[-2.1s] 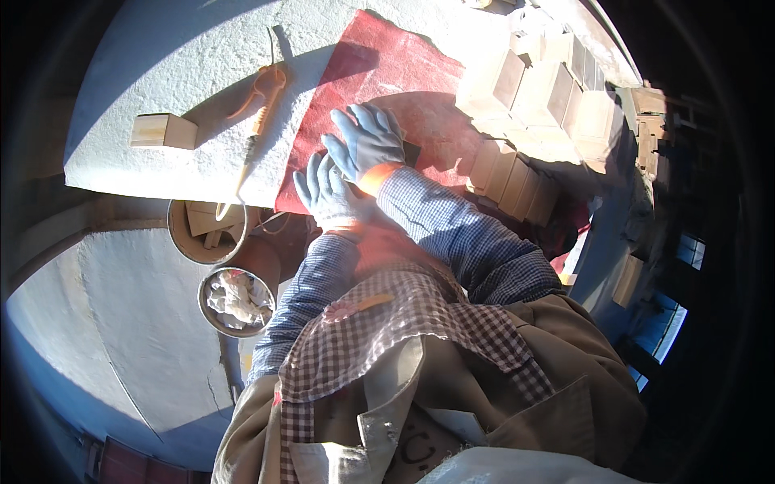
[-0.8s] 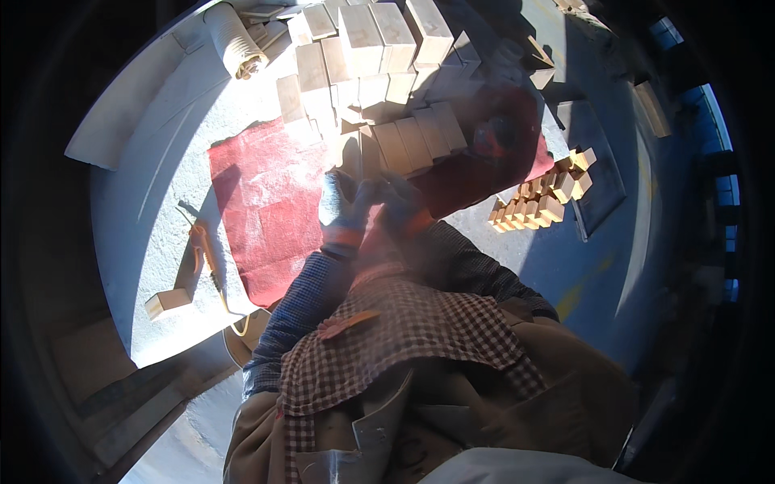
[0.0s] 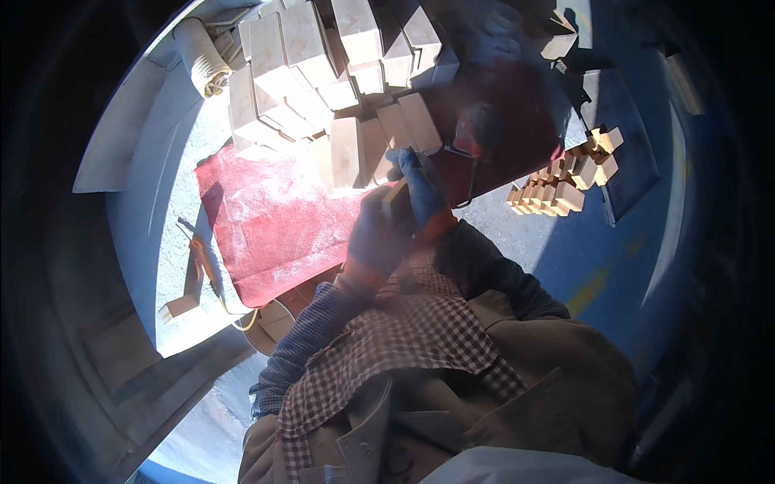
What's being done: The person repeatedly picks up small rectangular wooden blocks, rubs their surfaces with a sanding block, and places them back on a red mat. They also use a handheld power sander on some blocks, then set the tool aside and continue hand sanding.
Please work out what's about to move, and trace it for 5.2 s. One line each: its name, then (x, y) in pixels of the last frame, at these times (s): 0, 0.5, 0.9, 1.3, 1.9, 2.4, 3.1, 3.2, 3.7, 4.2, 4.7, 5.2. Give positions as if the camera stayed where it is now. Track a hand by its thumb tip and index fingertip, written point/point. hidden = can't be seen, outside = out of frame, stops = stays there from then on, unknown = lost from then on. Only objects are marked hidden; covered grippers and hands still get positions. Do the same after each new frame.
dark gray sanding block: (396, 197) (282, 212) (271, 199) stops
red and black power sander: (475, 131) (481, 129) (495, 185) (274, 281) (237, 296) (229, 305) (249, 287) (248, 293) (232, 293) (231, 292) (231, 285) (226, 291)
light wooden block: (179, 307) (179, 307) (179, 307) (179, 307) (179, 307) (179, 307) (261, 258) (267, 252) (253, 267) (250, 266) (255, 261) hidden
left hand: (419, 228)/(384, 187) (280, 210)/(257, 210) (297, 269)/(275, 248) (287, 296)/(275, 266) (242, 313)/(239, 287) (214, 315)/(186, 305) (274, 270)/(253, 249) (282, 262)/(261, 247) (269, 270)/(250, 257) (266, 272)/(250, 254) (269, 260)/(255, 240) (277, 259)/(259, 245)
right hand: (400, 157)/(390, 156) (464, 120)/(491, 107) (511, 192)/(520, 194) (296, 284)/(278, 253) (256, 300)/(239, 269) (242, 305)/(223, 280) (272, 285)/(235, 256) (273, 296)/(236, 261) (255, 300)/(219, 271) (250, 300)/(219, 270) (251, 294)/(221, 260) (251, 293)/(216, 268)

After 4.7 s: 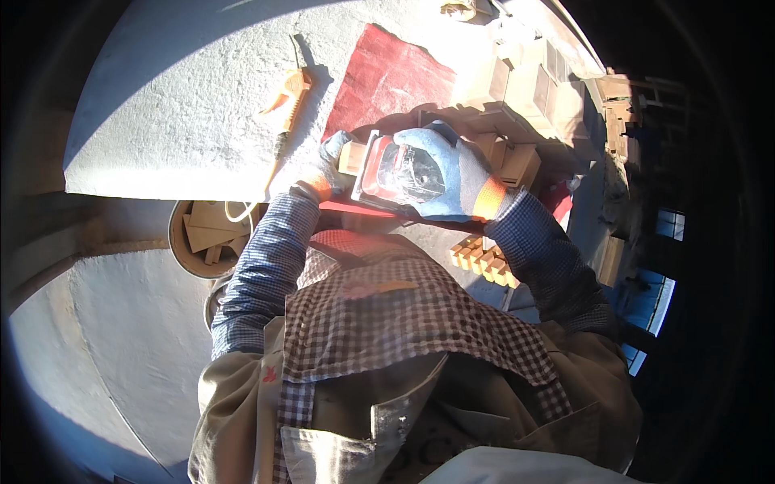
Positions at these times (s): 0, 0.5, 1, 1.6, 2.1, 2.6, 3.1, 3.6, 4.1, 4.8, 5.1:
red and black power sander: (395, 172) (370, 167) (372, 161) (415, 165) (424, 170) (465, 220) (460, 205) (428, 159) (417, 153) (464, 221) (483, 222)
light wooden block: (352, 159) hidden hidden (367, 160) (363, 159) (366, 159) (366, 159) (366, 163) (364, 162) (374, 160) (374, 160)
left hand: (363, 170)/(357, 138) (360, 173)/(349, 145) (365, 176)/(363, 147) (369, 176)/(361, 150) (367, 177)/(360, 149) (340, 189)/(316, 164) (366, 179)/(346, 125) (371, 180)/(371, 150) (371, 167)/(371, 150) (424, 261)/(432, 224) (454, 254)/(466, 222)
right hand: (402, 198)/(399, 138) (394, 195)/(378, 137) (397, 192)/(385, 135) (420, 196)/(411, 137) (424, 192)/(424, 135) (453, 229)/(473, 197) (447, 234)/(458, 188) (415, 191)/(425, 139) (408, 193)/(415, 140) (444, 247)/(468, 213) (444, 245)/(471, 211)

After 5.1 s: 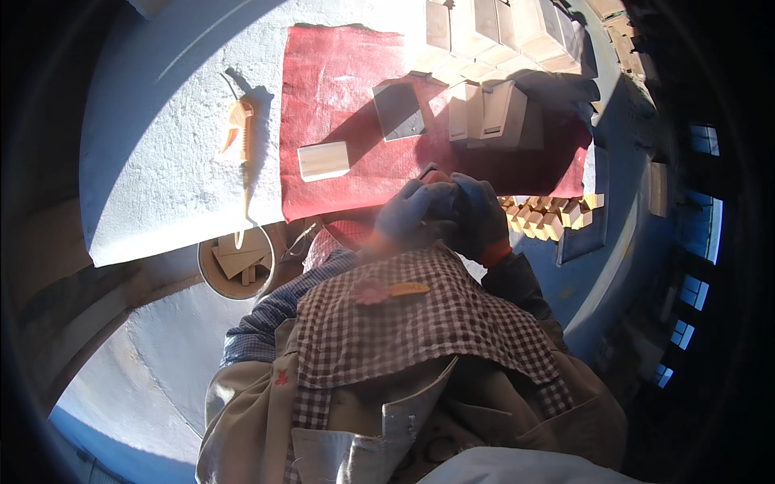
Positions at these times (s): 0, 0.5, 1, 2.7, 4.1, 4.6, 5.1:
dark gray sanding block: (398, 110) (398, 110) (398, 110) (350, 130) (408, 177) (410, 112) (359, 82)
red and black power sander: (438, 196) (514, 203) (560, 156) stops
light wooden block: (323, 161) (323, 161) (323, 161) (336, 161) (350, 153) (343, 157) (349, 143)
left hand: (448, 229)/(451, 192) (445, 219)/(442, 184) (378, 220)/(368, 193) (351, 175)/(324, 155) (353, 168)/(328, 148) (331, 174)/(329, 144) (305, 166)/(320, 133)
right hand: (434, 223)/(448, 180) (503, 219)/(528, 189) (551, 151)/(561, 145) (379, 149)/(371, 125) (404, 127)/(411, 134) (431, 85)/(427, 97) (554, 162)/(573, 164)

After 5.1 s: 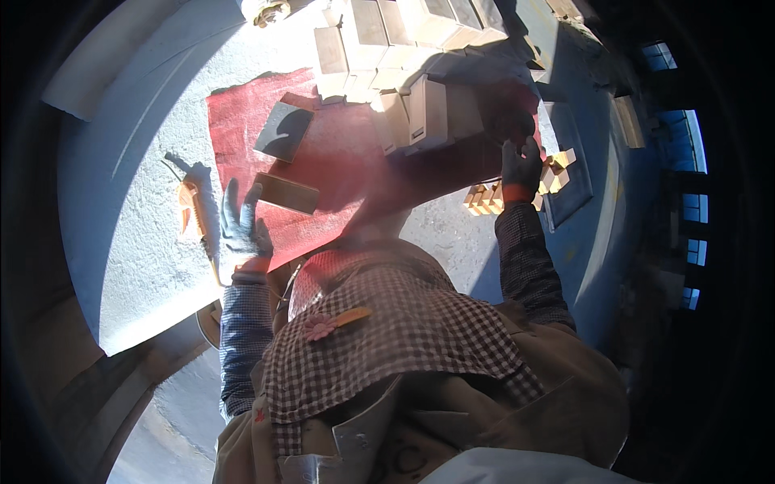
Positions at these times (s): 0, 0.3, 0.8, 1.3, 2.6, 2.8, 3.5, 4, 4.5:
red and black power sander: (513, 127) (502, 124) (519, 177) (418, 208) (342, 198) (269, 168) (294, 167) (303, 200) (301, 202)
light wooden block: (286, 192) (286, 192) (286, 192) (286, 192) (293, 184) (313, 191) (309, 197) (283, 169) (280, 168)
left hand: (257, 224)/(258, 192) (365, 247)/(363, 226) (462, 208)/(446, 174) (438, 233)/(421, 203) (320, 209)/(269, 182) (318, 199)/(277, 169) (319, 202)/(280, 179) (310, 191)/(284, 171) (310, 189)/(284, 170)
right hand: (500, 139)/(522, 134) (499, 113)/(511, 114) (526, 178)/(535, 165) (417, 221)/(430, 183) (352, 217)/(341, 159) (265, 183)/(266, 132) (292, 183)/(285, 127) (306, 218)/(288, 166) (301, 218)/(279, 170)

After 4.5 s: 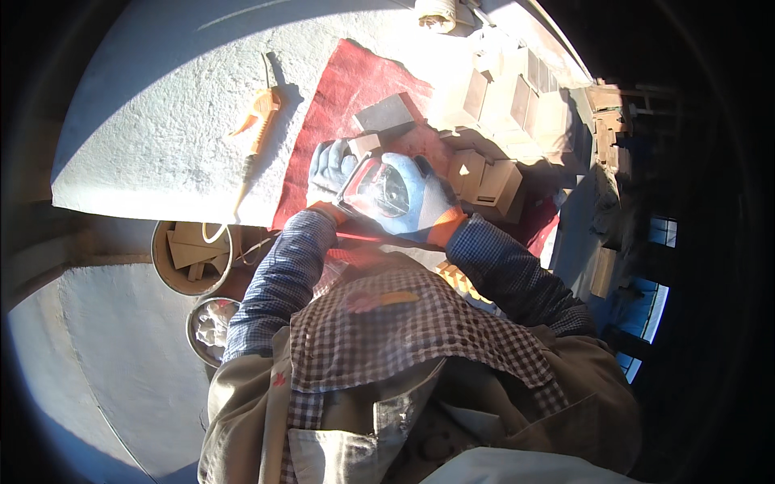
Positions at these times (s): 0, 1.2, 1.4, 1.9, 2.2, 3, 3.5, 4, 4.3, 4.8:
red and black power sander: (375, 190) (372, 126) (393, 197) (380, 187) (367, 145) (360, 132) (379, 132) (367, 130) (376, 164) (377, 170)
light wooden block: (363, 148) (376, 180) (366, 155) (363, 143) (378, 187) (376, 181) (376, 179) (375, 178) (356, 138) (359, 139)
left hand: (370, 182)/(359, 151) (369, 197)/(349, 145) (362, 190)/(349, 149) (365, 185)/(352, 141) (366, 187)/(349, 139) (365, 187)/(350, 148) (367, 195)/(346, 146) (364, 190)/(347, 143) (369, 181)/(349, 140) (367, 180)/(353, 150)
right hand: (370, 203)/(379, 151) (375, 153)/(396, 111) (384, 210)/(398, 163) (382, 204)/(385, 145) (369, 169)/(383, 113) (362, 154)/(374, 98) (382, 154)/(398, 101) (365, 146)/(386, 98) (374, 181)/(386, 130) (372, 188)/(388, 134)

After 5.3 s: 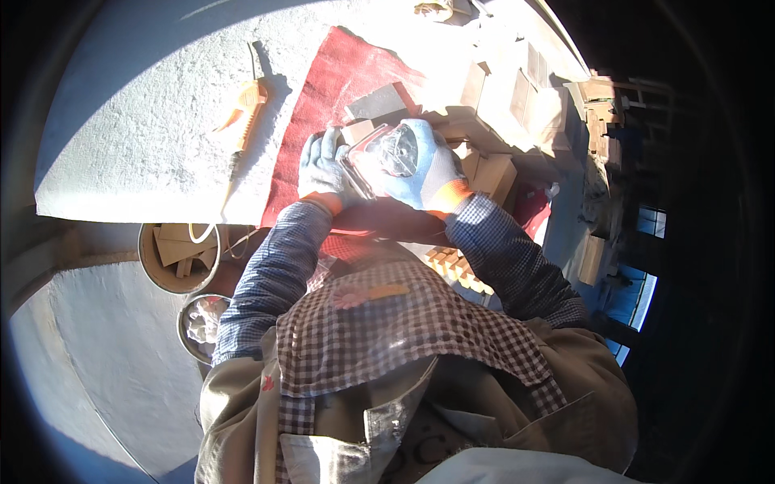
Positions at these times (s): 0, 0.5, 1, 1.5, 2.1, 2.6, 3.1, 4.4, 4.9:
red and black power sander: (383, 157) (373, 146) (402, 180) (425, 202) (426, 205) (456, 211) (369, 129) (367, 108) (368, 113)
light wooden block: (357, 134) (356, 138) (355, 142) (359, 150) (361, 150) (355, 156) (367, 165) (368, 154) (373, 158)
left hand: (361, 179)/(342, 136) (359, 183)/(341, 136) (358, 187)/(336, 144) (352, 187)/(336, 145) (360, 155)/(341, 121) (365, 176)/(344, 131) (366, 166)/(361, 139) (372, 161)/(364, 133) (370, 158)/(364, 140)
right hand: (377, 172)/(405, 128) (368, 161)/(397, 113) (404, 187)/(426, 146) (423, 212)/(443, 178) (423, 225)/(446, 193) (453, 228)/(492, 190) (366, 147)/(398, 92) (363, 129)/(399, 74) (367, 134)/(404, 83)

